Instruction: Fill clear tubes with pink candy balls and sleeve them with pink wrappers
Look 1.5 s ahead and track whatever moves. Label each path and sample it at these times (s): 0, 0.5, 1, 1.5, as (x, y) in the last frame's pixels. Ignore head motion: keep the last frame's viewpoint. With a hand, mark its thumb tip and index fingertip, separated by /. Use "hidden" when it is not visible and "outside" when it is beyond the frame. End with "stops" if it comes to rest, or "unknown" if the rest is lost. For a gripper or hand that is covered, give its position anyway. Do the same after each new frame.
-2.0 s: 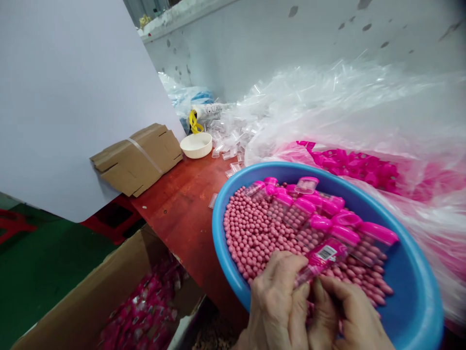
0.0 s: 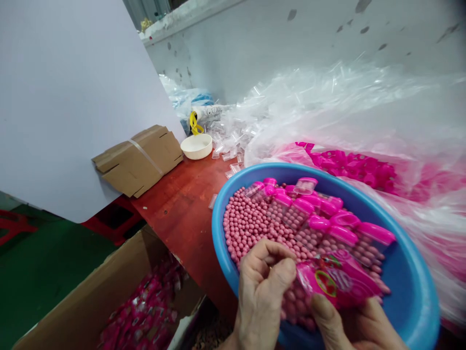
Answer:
pink printed wrapper sleeve: (337, 278) (325, 263) (313, 256) (332, 266)
left hand: (296, 257)/(292, 267) (290, 254)/(285, 254) (283, 252)/(280, 249) (295, 265)/(295, 262)

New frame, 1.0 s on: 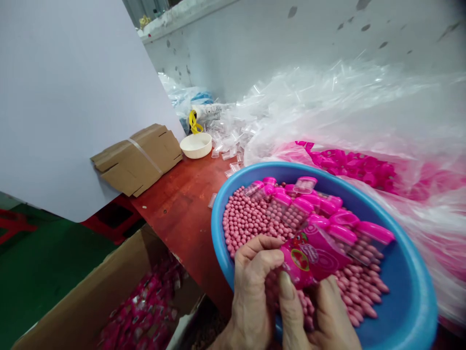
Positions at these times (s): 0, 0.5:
pink printed wrapper sleeve: (312, 256) (331, 265)
left hand: (282, 251)/(279, 248) (294, 264)/(294, 261)

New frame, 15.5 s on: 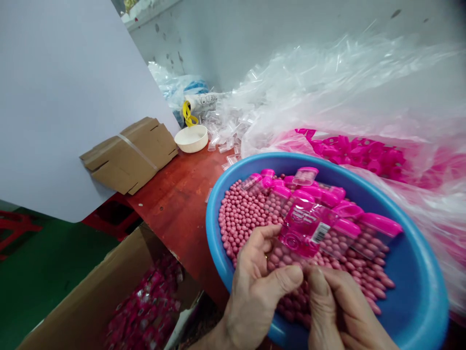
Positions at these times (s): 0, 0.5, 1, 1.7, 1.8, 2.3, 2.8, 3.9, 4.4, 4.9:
pink printed wrapper sleeve: (306, 227) (330, 247) (322, 248) (291, 237) (278, 226) (282, 230) (286, 234) (294, 228) (297, 231) (280, 229)
clear tube of pink candy: hidden hidden (316, 284) (303, 280) (294, 270) (301, 276) (304, 283) (304, 272) (301, 273) (298, 275)
left hand: (308, 267)/(293, 230) (289, 247)/(312, 248) (293, 264)/(292, 246) (302, 247)/(306, 258) (299, 238)/(308, 251) (294, 253)/(324, 260) (292, 255)/(333, 265) (281, 247)/(305, 251) (298, 279)/(321, 265) (279, 250)/(307, 260)

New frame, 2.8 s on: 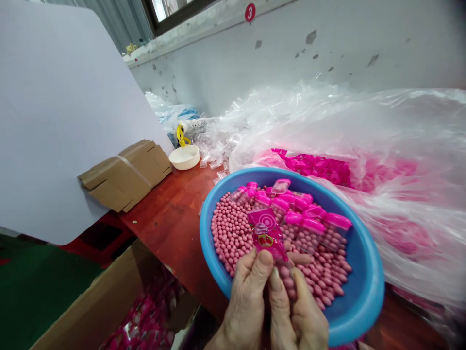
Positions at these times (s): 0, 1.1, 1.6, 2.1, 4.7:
pink printed wrapper sleeve: (267, 233) (271, 227) (274, 229) (262, 229) (275, 226)
clear tube of pink candy: (285, 275) (281, 262) (280, 265) (278, 267) (275, 263)
left hand: (270, 247)/(299, 252) (262, 243)/(279, 243) (277, 268)/(293, 255) (261, 246)/(282, 252) (253, 244)/(253, 253)
right hand: (271, 272)/(270, 263) (282, 264)/(275, 246) unknown

